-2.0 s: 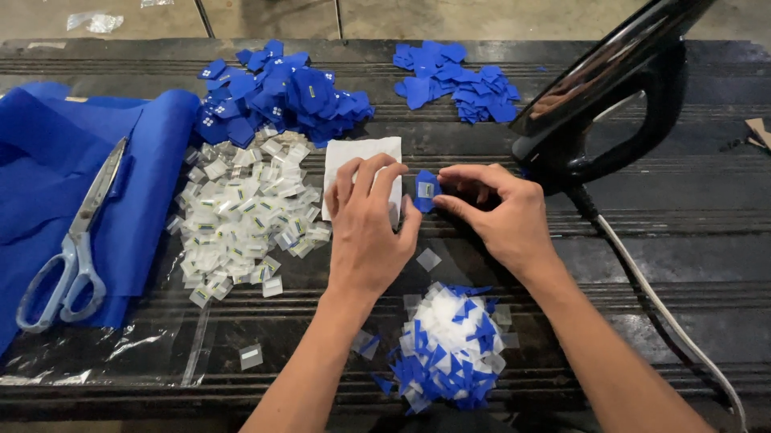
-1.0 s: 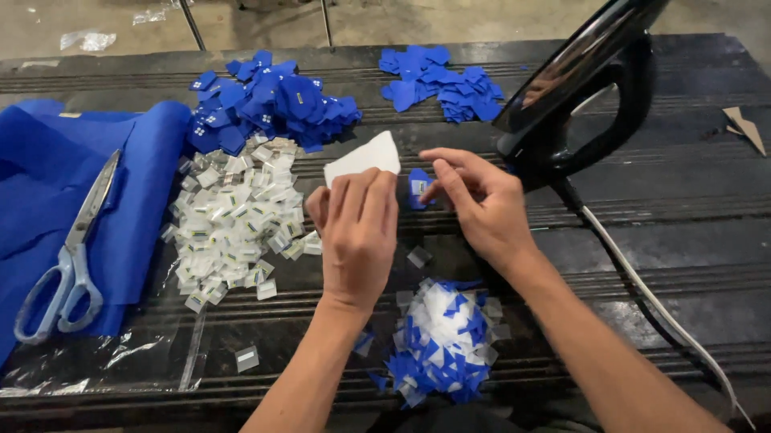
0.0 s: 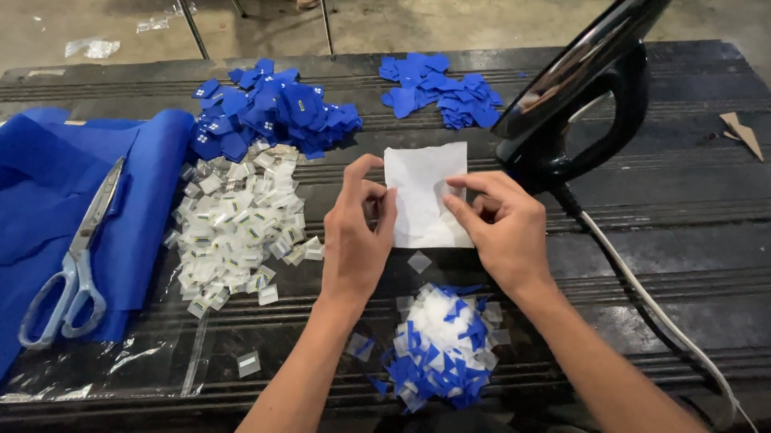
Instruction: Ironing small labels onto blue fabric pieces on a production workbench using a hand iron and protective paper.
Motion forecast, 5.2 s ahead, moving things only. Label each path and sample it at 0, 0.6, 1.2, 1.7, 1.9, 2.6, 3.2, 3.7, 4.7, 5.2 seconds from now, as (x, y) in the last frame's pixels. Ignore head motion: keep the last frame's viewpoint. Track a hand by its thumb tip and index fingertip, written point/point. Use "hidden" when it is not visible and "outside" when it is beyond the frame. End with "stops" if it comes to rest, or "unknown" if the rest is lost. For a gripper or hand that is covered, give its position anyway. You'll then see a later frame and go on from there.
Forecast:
black clothes iron: (575, 102) (575, 102) (575, 102) (575, 102) (575, 102) (543, 97) (538, 198) (528, 206) stops
left hand: (388, 194)/(382, 167) (393, 193)/(382, 165) (399, 206)/(399, 192) stops
right hand: (449, 197)/(450, 179) (452, 191)/(450, 179) (442, 205)/(444, 192) (558, 159)/(574, 180) (605, 127)/(642, 146) (570, 61)/(590, 90) (508, 132)/(556, 142) (480, 160)/(539, 176) stops

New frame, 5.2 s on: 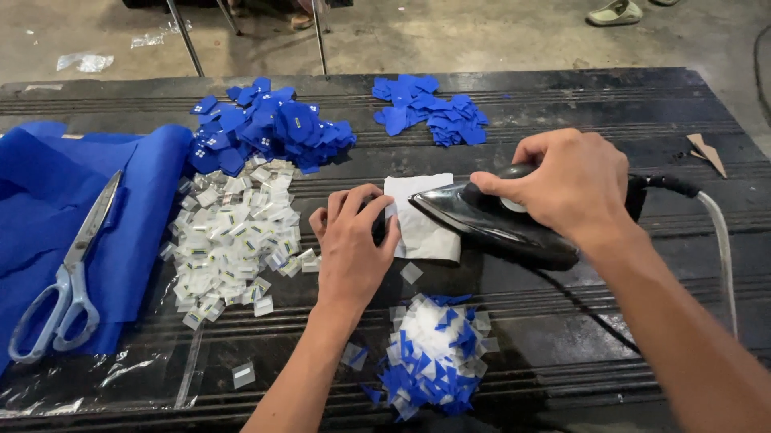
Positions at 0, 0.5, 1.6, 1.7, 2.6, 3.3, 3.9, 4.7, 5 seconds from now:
black clothes iron: (512, 219) (511, 223) (565, 109) (563, 109) (555, 115) stops
white protective paper: (422, 218) (422, 217) (424, 217) (423, 216) (424, 216) (418, 182) (366, 188) (346, 189) (353, 199)
left hand: (393, 219)/(393, 204) (393, 219)/(392, 207) (392, 218)/(392, 206) (392, 218)/(392, 207) (412, 270)/(423, 213) (398, 203)/(408, 198) (373, 220)/(368, 202) (386, 209)/(388, 172) (412, 221)/(406, 166)
right hand: (470, 172)/(521, 188) (472, 184)/(525, 197) (573, 139)/(593, 151) (571, 140)/(588, 151) (472, 206)/(483, 191) (442, 208)/(434, 204) (427, 218)/(426, 214) (421, 213)/(426, 196) (423, 217)/(427, 195)

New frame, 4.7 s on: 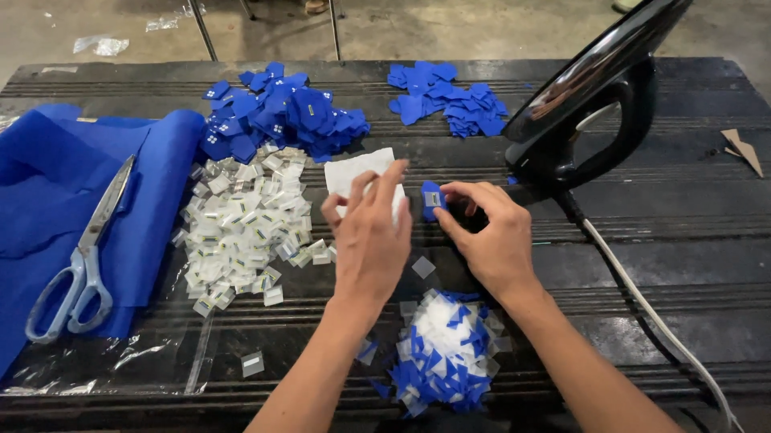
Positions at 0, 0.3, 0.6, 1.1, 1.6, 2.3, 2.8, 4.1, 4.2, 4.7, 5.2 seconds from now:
small blue fabric piece: (432, 201) (435, 198) (437, 197) (432, 200) (422, 213) (422, 212) (420, 209) (427, 208) (425, 209) (433, 204) (422, 197)
clear label transfer film: (432, 198) (435, 198) (434, 197) (431, 200) (424, 212) (425, 214) (439, 257) (434, 279) stops
left hand: (400, 202)/(403, 164) (426, 214)/(422, 158) (423, 213)/(416, 156) (407, 193)/(399, 160) (416, 195)/(402, 164) (411, 196)/(400, 166) (403, 192)/(393, 165) (411, 191)/(394, 164) (411, 192)/(394, 164) (425, 199)/(405, 165) (414, 195)/(414, 187)
right hand: (436, 207)/(442, 189) (438, 211)/(443, 188) (438, 210)/(447, 182) (439, 205)/(441, 179) (425, 218)/(426, 195) (431, 217)/(429, 203) (445, 259)/(448, 252) (420, 233)/(440, 172) (422, 227)/(442, 170) (436, 211)/(451, 180) (436, 209)/(439, 195)

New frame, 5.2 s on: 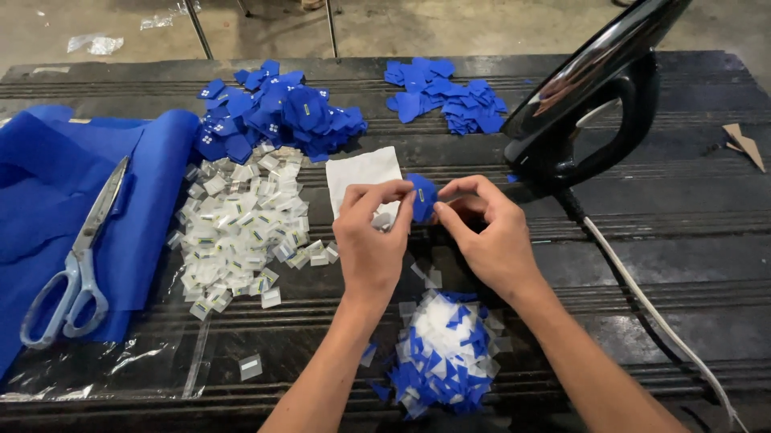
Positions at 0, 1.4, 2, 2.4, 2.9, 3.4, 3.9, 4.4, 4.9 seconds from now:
small blue fabric piece: (420, 197) (307, 106) stops
small blue fabric piece: hidden (410, 105) (407, 103) (420, 145) (429, 192) (430, 201) stops
left hand: (412, 195)/(412, 187) (403, 202)/(406, 182) (396, 200)/(401, 179) (396, 202)/(398, 177) (395, 202)/(399, 178) (399, 203)/(401, 177) (397, 203)/(400, 176) (398, 203)/(401, 176) (387, 196)/(391, 177)
right hand: (435, 209)/(438, 194) (436, 206)/(423, 199) (393, 150)/(402, 122) (415, 184)/(417, 162) (437, 206)/(429, 188) (436, 212)/(427, 198) (438, 210)/(430, 195) stops

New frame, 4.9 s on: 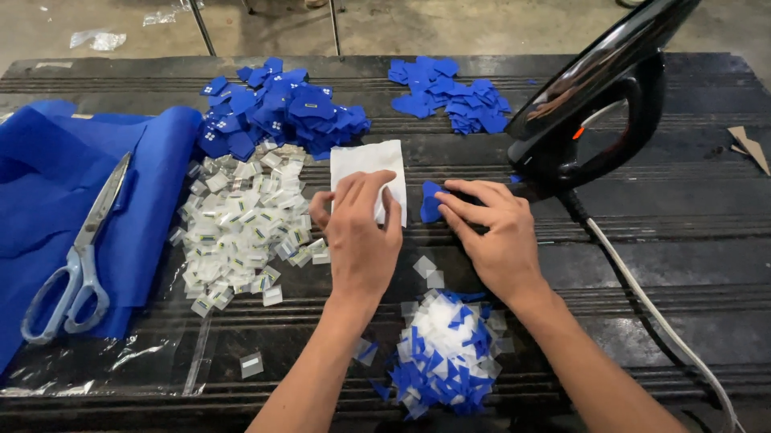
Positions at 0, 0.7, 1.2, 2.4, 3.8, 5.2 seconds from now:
left hand: (390, 195)/(394, 176) (293, 184)/(294, 170) (298, 187)/(294, 173) (429, 190)/(433, 175) (437, 196)/(444, 183) (437, 195)/(443, 183)
right hand: (444, 207)/(436, 193) (445, 204)/(439, 190) (445, 203)/(439, 189) (454, 191)/(454, 189) (449, 202)/(448, 194) (443, 206)/(445, 195)

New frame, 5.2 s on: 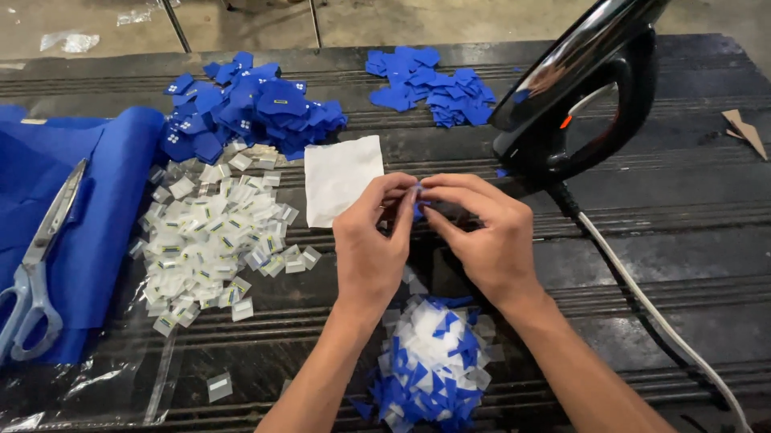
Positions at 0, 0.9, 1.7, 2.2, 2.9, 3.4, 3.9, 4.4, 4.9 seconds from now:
clear label transfer film: (418, 188) (417, 195) (414, 199) (422, 197) (417, 198) (416, 199) stops
left hand: (412, 193)/(417, 180) (405, 198)/(406, 182) (409, 194)/(419, 182) (417, 201)/(422, 191) (407, 201)/(414, 196) (394, 202)/(400, 185) (403, 218)/(403, 190) stops
right hand: (418, 205)/(420, 193) (418, 205)/(427, 181) (422, 214)/(413, 206) (431, 199)/(436, 189) (413, 205)/(419, 196) (415, 208)/(418, 196) (411, 209)/(413, 198) (411, 209)/(412, 189) (408, 212)/(417, 184)

